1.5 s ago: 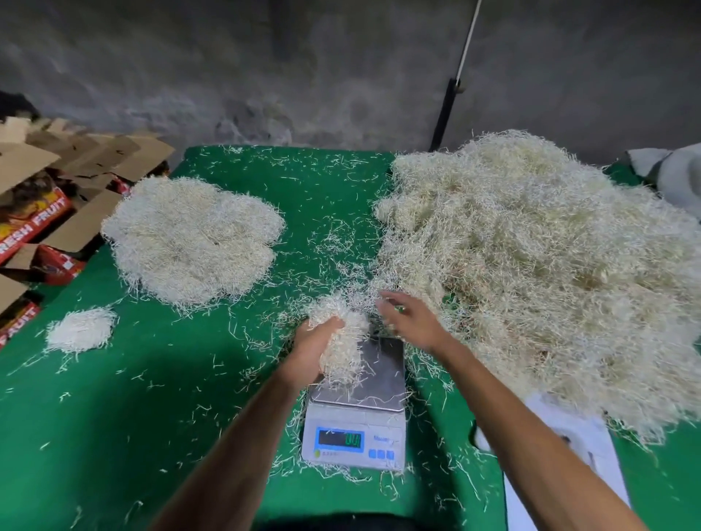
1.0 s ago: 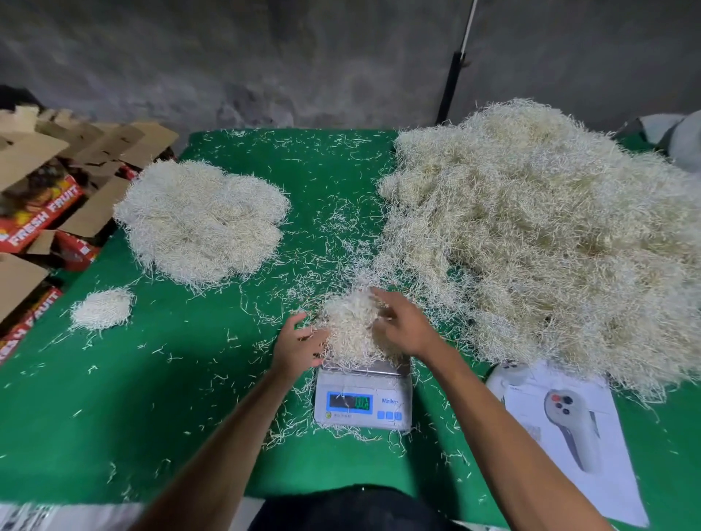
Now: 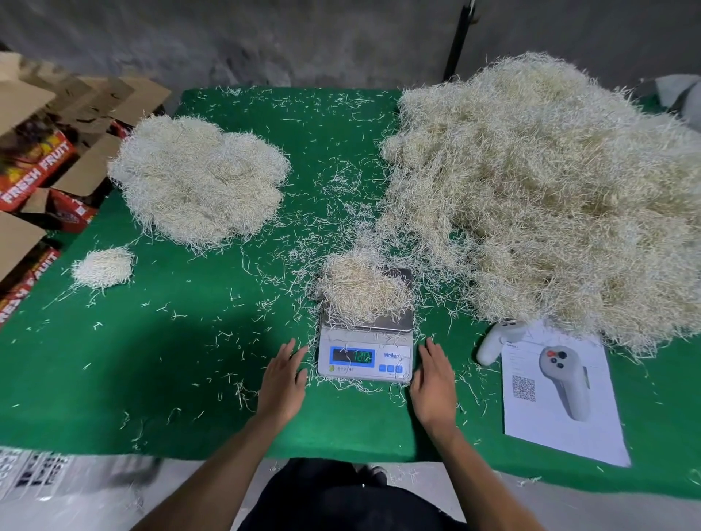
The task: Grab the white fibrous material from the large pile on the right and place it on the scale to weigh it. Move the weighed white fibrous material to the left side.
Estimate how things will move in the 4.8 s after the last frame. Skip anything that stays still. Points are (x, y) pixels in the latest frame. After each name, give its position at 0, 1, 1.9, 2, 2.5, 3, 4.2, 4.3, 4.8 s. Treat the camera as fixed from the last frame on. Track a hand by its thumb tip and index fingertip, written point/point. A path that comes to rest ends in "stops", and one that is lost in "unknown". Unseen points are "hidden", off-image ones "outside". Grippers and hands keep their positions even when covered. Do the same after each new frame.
bunch of white fibrous shreds: (361, 289) (349, 269) (351, 283) (360, 283) (363, 295) (365, 295) (362, 295) (356, 294) (326, 250)
left hand: (302, 370)/(303, 345) (346, 242)/(326, 239) (349, 244)/(334, 252) (357, 246)/(337, 253) (358, 269)/(350, 273) (310, 335)/(317, 330) (323, 307)/(319, 283) (334, 289)/(332, 286) (328, 242)/(338, 239)
right hand: (421, 371)/(424, 346) (354, 270)/(349, 265) (444, 224)/(450, 229) (398, 234)/(399, 231) (387, 268)/(390, 263) (424, 369)/(431, 345) (392, 271)/(401, 264) (368, 257)/(379, 252) (313, 229)/(321, 220)

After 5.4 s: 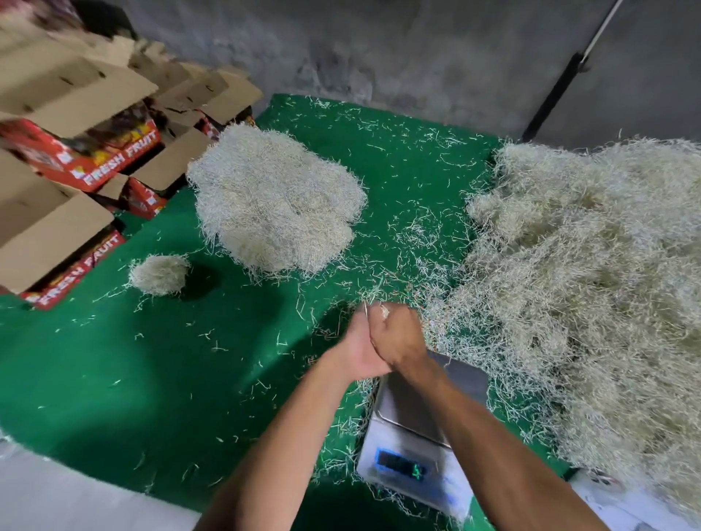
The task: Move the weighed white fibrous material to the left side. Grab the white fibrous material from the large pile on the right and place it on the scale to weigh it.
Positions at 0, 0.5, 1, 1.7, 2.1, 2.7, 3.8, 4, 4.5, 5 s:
bunch of white fibrous shreds: (380, 321) (294, 186) hidden hidden hidden hidden hidden hidden hidden hidden
bunch of white fibrous shreds: hidden hidden hidden (491, 338) (455, 337) (445, 298) (381, 297) (380, 296) (363, 336) (397, 285)
left hand: (367, 300)/(413, 330) (281, 284)/(306, 299) (363, 276)/(377, 292) (510, 327)/(503, 338) (458, 335)/(426, 308) (444, 278)/(416, 263) (401, 281)/(401, 271) (407, 303)/(409, 275) (375, 374)/(381, 315) (390, 293)/(393, 250)
right hand: (374, 297)/(374, 325) (298, 168)/(290, 177) (408, 279)/(418, 263) (515, 324)/(511, 337) (487, 341)/(491, 350) (502, 308)/(499, 315) (524, 317)/(531, 302) (495, 308)/(506, 300) (384, 319)/(384, 311) (459, 287)/(478, 270)

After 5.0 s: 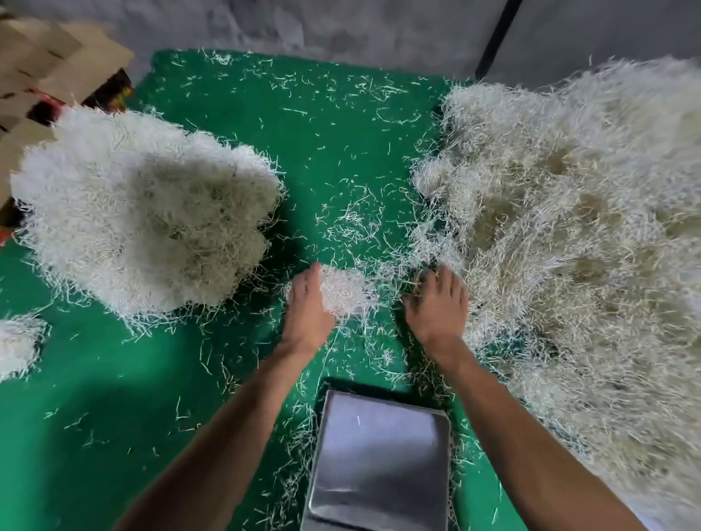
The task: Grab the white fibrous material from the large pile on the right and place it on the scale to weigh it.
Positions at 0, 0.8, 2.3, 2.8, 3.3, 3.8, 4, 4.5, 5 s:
bunch of white fibrous shreds: (337, 293) (394, 322) (336, 395) (321, 459) (460, 440) (371, 457) stops
left hand: (322, 316)/(317, 260) (403, 370)/(403, 295) (351, 397)/(328, 371) (276, 430)/(305, 411) (322, 318)/(313, 291) (280, 454)/(289, 421) (277, 494)/(283, 452) (269, 528)/(279, 481) (272, 515)/(281, 478)
right hand: (407, 295)/(429, 267) (418, 322)/(412, 324) (362, 407)/(321, 404) (310, 527)/(295, 496) (500, 477)/(482, 466) (499, 491)/(496, 476) outside/(478, 500) outside/(476, 517) outside/(471, 521)

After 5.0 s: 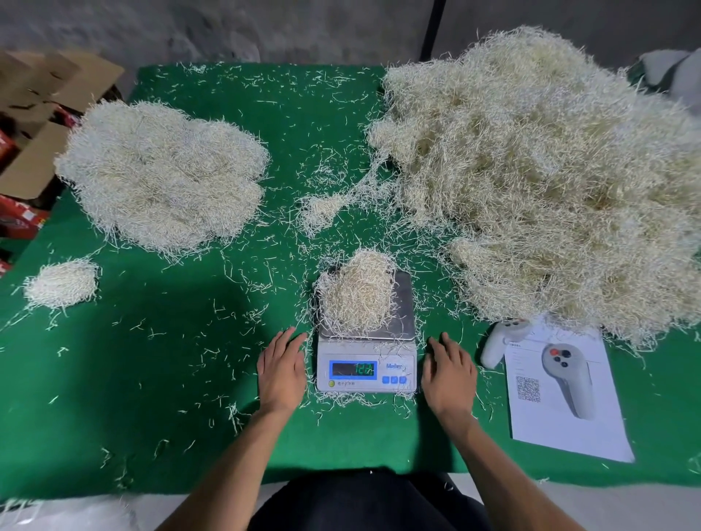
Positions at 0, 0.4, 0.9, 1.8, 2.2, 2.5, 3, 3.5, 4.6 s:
bunch of white fibrous shreds: (358, 292) (352, 285) (352, 254) (358, 260) (338, 265) (350, 265) (331, 277) (339, 273) (345, 265)
left hand: (296, 352)/(299, 332) (337, 264)/(333, 257) (359, 218)/(326, 221) (368, 229)/(359, 226) (338, 234)/(336, 235) (358, 234)/(347, 231) (332, 245)/(325, 255) (342, 238)/(337, 251) (322, 237)/(331, 250)
right hand: (431, 354)/(435, 341) (364, 255)/(369, 241) (370, 222)/(363, 229) (374, 211)/(373, 221) (438, 201)/(436, 204) (360, 213)/(367, 229) (425, 202)/(432, 205) (358, 226)/(369, 257) (342, 279)/(356, 245)

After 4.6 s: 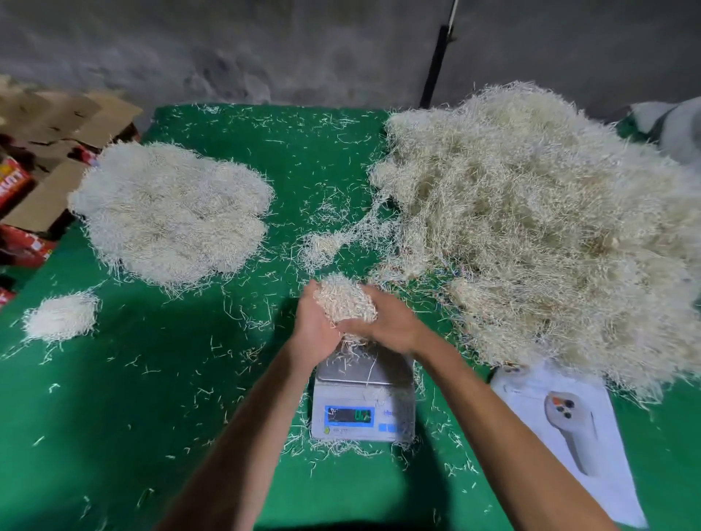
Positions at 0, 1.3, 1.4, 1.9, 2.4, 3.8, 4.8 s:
bunch of white fibrous shreds: (344, 305) (366, 330) (366, 330) (366, 330) (360, 326) (235, 261) (229, 296)
left hand: (321, 280)/(330, 291) (287, 416)/(278, 385) (287, 415)/(279, 384) (283, 415)/(282, 389) (350, 316)/(355, 318) (236, 232)/(238, 254) (385, 251)/(378, 242)
right hand: (340, 324)/(355, 287) (424, 427)/(430, 395) (424, 427)/(430, 395) (430, 441)/(431, 403) (362, 309)/(361, 314) (338, 234)/(331, 241) (387, 221)/(382, 231)

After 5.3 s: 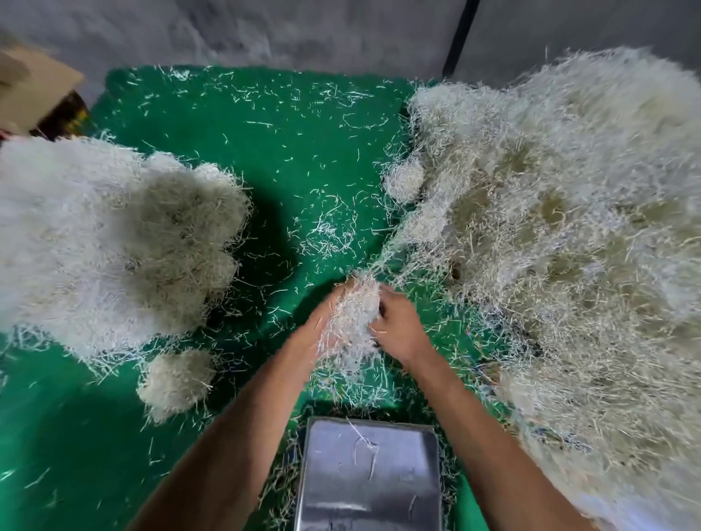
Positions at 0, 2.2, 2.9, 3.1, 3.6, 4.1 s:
bunch of white fibrous shreds: (353, 320) (319, 319) (301, 325) (334, 364) (361, 453) (361, 453)
left hand: (359, 284)/(371, 296) (293, 298)/(297, 304) (220, 365)/(242, 347) (267, 381)/(298, 359) (258, 515)/(255, 476) outside
right hand: (375, 319)/(366, 299) (433, 277)/(422, 278) (341, 373)/(355, 342) (321, 419)/(294, 392) (399, 526)/(417, 460) outside

